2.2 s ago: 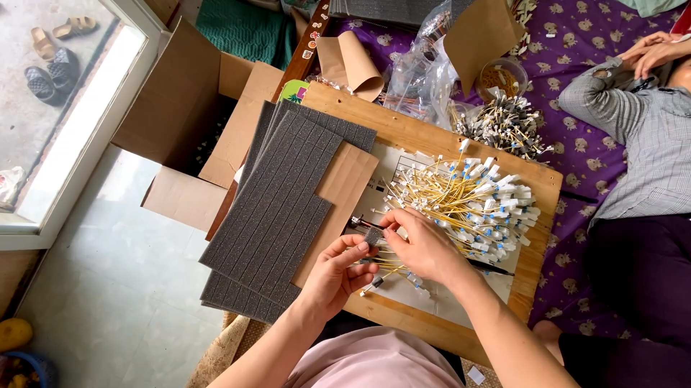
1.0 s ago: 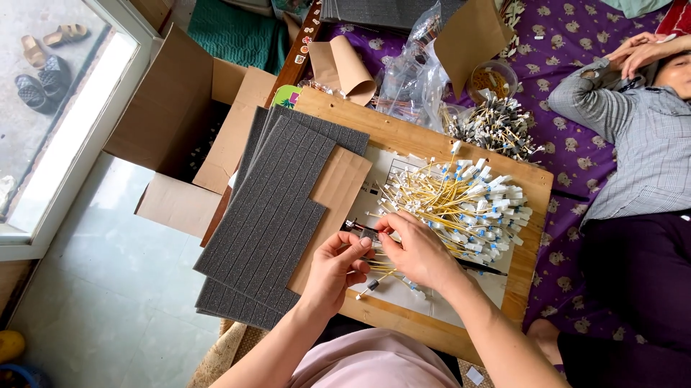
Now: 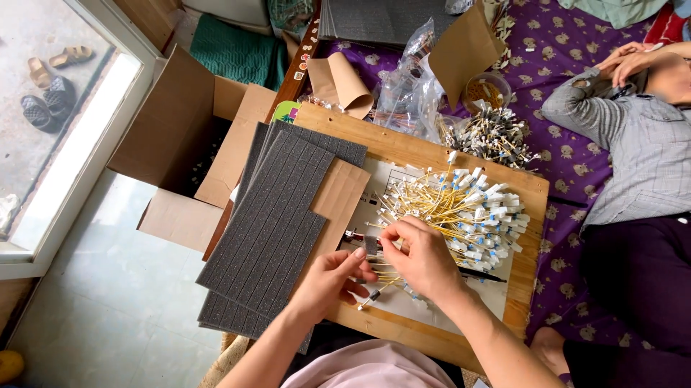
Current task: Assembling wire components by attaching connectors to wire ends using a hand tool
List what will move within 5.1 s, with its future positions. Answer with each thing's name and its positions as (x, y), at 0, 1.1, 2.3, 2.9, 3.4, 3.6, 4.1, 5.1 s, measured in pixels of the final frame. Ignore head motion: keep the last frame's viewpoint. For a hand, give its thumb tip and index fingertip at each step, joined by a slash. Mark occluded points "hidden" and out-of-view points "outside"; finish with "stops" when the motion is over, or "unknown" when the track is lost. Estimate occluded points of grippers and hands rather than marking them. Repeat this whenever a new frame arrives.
yellow wire with white connectors: (382, 242) (378, 257) hidden hidden hidden hidden hidden hidden
yellow wire with white connectors: hidden hidden hidden (433, 223) (375, 241) (377, 240) (380, 243) (381, 244)
small gray foam strip: hidden hidden (316, 225) (312, 224) (314, 233) (317, 235) (369, 249) (368, 248)
left hand: (363, 250)/(368, 270) (346, 249)/(357, 226) (309, 231)/(322, 210) (310, 241)/(302, 229) (322, 240)/(309, 233) (322, 240)/(310, 233) (363, 257)/(359, 257) (367, 246)/(360, 248)
right hand: (384, 241)/(387, 247) (377, 263)/(379, 264) (423, 234)/(427, 239) (436, 234)/(437, 229) (385, 238)/(375, 237) (382, 245)/(376, 239) stops

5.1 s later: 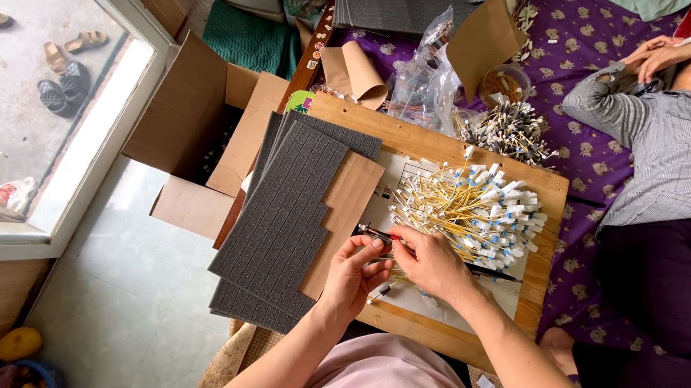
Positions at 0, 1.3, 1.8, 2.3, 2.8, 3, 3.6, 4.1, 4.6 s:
yellow wire with white connectors: (395, 239) (401, 247) (396, 254) (393, 261) (392, 261) (386, 261) (389, 265) (397, 277) (403, 257)
small gray foam strip: (381, 244) (387, 244) (384, 250) (389, 260) (379, 261) (373, 265) (384, 269) (389, 277) (391, 252)
left hand: (380, 241)/(373, 243) (385, 255)/(381, 255) (376, 243)/(378, 250) (387, 264)/(386, 259) (383, 243)/(355, 267) (384, 249)/(344, 265) (387, 265)/(338, 276) (379, 288)/(353, 288) (346, 224)/(362, 260)
right hand: (396, 243)/(386, 236) (404, 249)/(399, 257) (395, 261)/(403, 270) (400, 270)/(394, 269) (394, 274)/(384, 275) (391, 283)/(377, 281) (390, 275)/(384, 270) (402, 283)/(397, 278) (404, 270)/(401, 267)

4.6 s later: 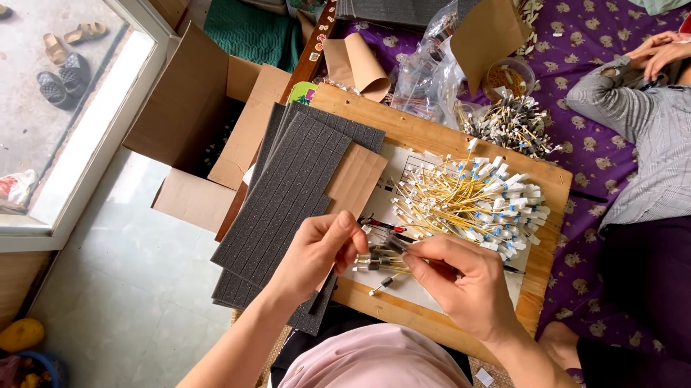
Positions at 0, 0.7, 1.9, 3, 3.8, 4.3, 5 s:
yellow wire with white connectors: (407, 248) (401, 253) (412, 261) hidden hidden hidden hidden
yellow wire with white connectors: hidden hidden hidden (432, 207) (393, 229) (394, 231) (403, 247)
small gray foam strip: hidden hidden hidden (324, 216) (379, 238) (383, 234) (391, 253)
left hand: (350, 215)/(365, 251) (389, 258)/(380, 264) (396, 280)/(389, 275) (321, 224)/(323, 205) (377, 247)/(373, 242) (384, 235)/(377, 238) (388, 254)/(393, 238)
right hand: (408, 261)/(405, 258) (404, 257)/(401, 260) (432, 264)/(423, 264) (437, 211)/(428, 207) (397, 237)/(386, 225) (397, 237)/(385, 225) (404, 247)/(402, 250)

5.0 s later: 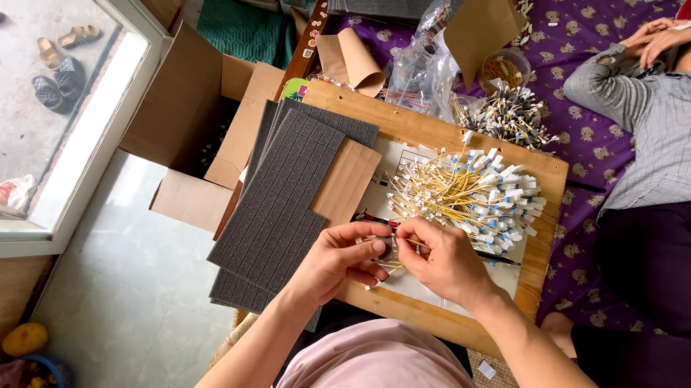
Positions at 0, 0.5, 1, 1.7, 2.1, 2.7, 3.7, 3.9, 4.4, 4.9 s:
yellow wire with white connectors: (397, 240) (397, 239) (400, 256) hidden hidden hidden hidden hidden hidden hidden
small gray foam strip: (385, 246) (382, 234) (393, 257) hidden hidden hidden hidden hidden hidden hidden
bunch of yellow wires with white connectors: hidden hidden hidden (454, 212) (477, 199) (486, 185) (525, 160) (491, 173) (454, 207) (420, 227)
small gray foam strip: hidden hidden hidden hidden (341, 145) (331, 151) (380, 170) (419, 165) (380, 171) (337, 191)
left hand: (383, 247)/(388, 232) (359, 227)/(372, 206) (399, 269)/(394, 223) (325, 170)/(332, 163) (331, 154)/(348, 133) (335, 165)/(327, 143) (401, 206)/(373, 173) (441, 196)/(412, 166) (401, 201)/(372, 172) (354, 207)/(329, 191)
right hand: (398, 240)/(397, 243) (393, 243)/(390, 244) (397, 262)/(400, 266) (447, 221)/(450, 216) (475, 198)/(468, 198) (463, 187)/(457, 180) (507, 148)/(495, 148) (469, 165)/(460, 158) (434, 193)/(416, 196) (387, 213)/(384, 215)

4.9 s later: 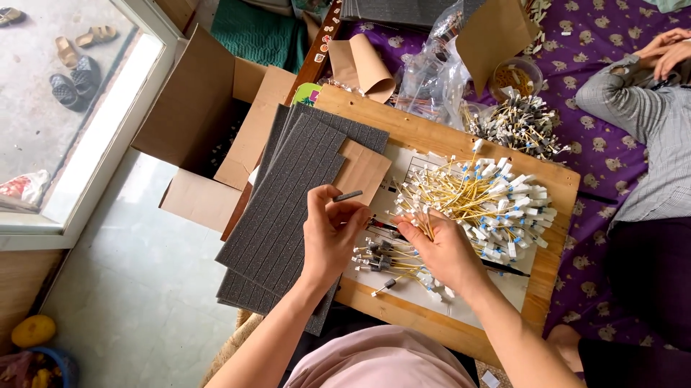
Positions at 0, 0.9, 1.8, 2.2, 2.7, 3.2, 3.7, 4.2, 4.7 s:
bunch of yellow wires with white connectors: (430, 235) (426, 239) (430, 239) (436, 240) (440, 257) (445, 264) (462, 261) (480, 249) (474, 241)
small gray foam strip: (348, 196) (377, 241) (387, 233) (395, 234) (391, 248) (394, 253) hidden hidden hidden
yellow wire with white connectors: (397, 228) (396, 230) (397, 230) (399, 232) (401, 248) (406, 255) (407, 255) hidden hidden
left hand: (364, 213)/(340, 196) (377, 247)/(371, 246) (388, 227)/(386, 236) (361, 226)/(395, 241) (399, 262)/(393, 219) (380, 257)/(380, 207) (390, 263)/(383, 245) (314, 211)/(303, 186) (273, 203)/(260, 196)
right hand: (397, 220)/(394, 222) (403, 236)/(395, 228) (401, 237)/(398, 231) (406, 233)/(402, 233) (407, 248)/(403, 247) (411, 253)/(407, 266) (451, 228)/(433, 232) (460, 226)/(454, 221) (446, 230)/(443, 229)

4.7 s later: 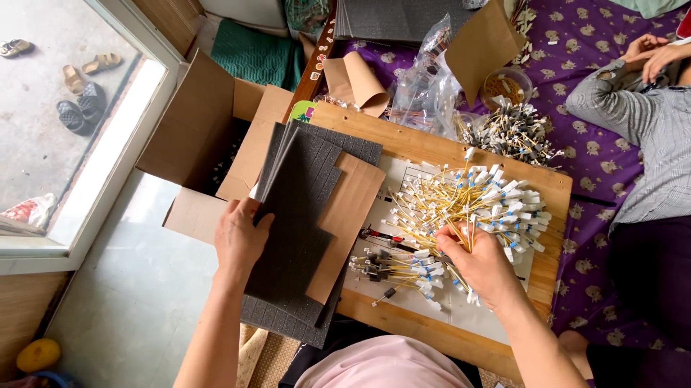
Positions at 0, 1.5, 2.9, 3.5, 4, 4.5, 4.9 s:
gray foam sheet with exposed brown backing: (307, 218) (289, 230) (262, 271) stops
bunch of yellow wires with white connectors: (466, 248) (475, 244) (477, 251) (476, 252) (467, 255) (399, 238) (396, 254)
small gray foam strip: hidden hidden hidden hidden (297, 208) (304, 205) (358, 248)
left hand: (272, 218)/(259, 212) (258, 166)/(259, 150) outside/(360, 384) (289, 204)/(308, 189) (294, 213)/(300, 199) (307, 212)/(302, 201) (353, 251)/(351, 243)
right hand: (439, 238)/(436, 237) (446, 233)/(447, 235) (450, 234)/(449, 244) (445, 241)/(446, 239) (440, 248)/(439, 248) (376, 235)/(376, 234) (371, 243)/(372, 241)

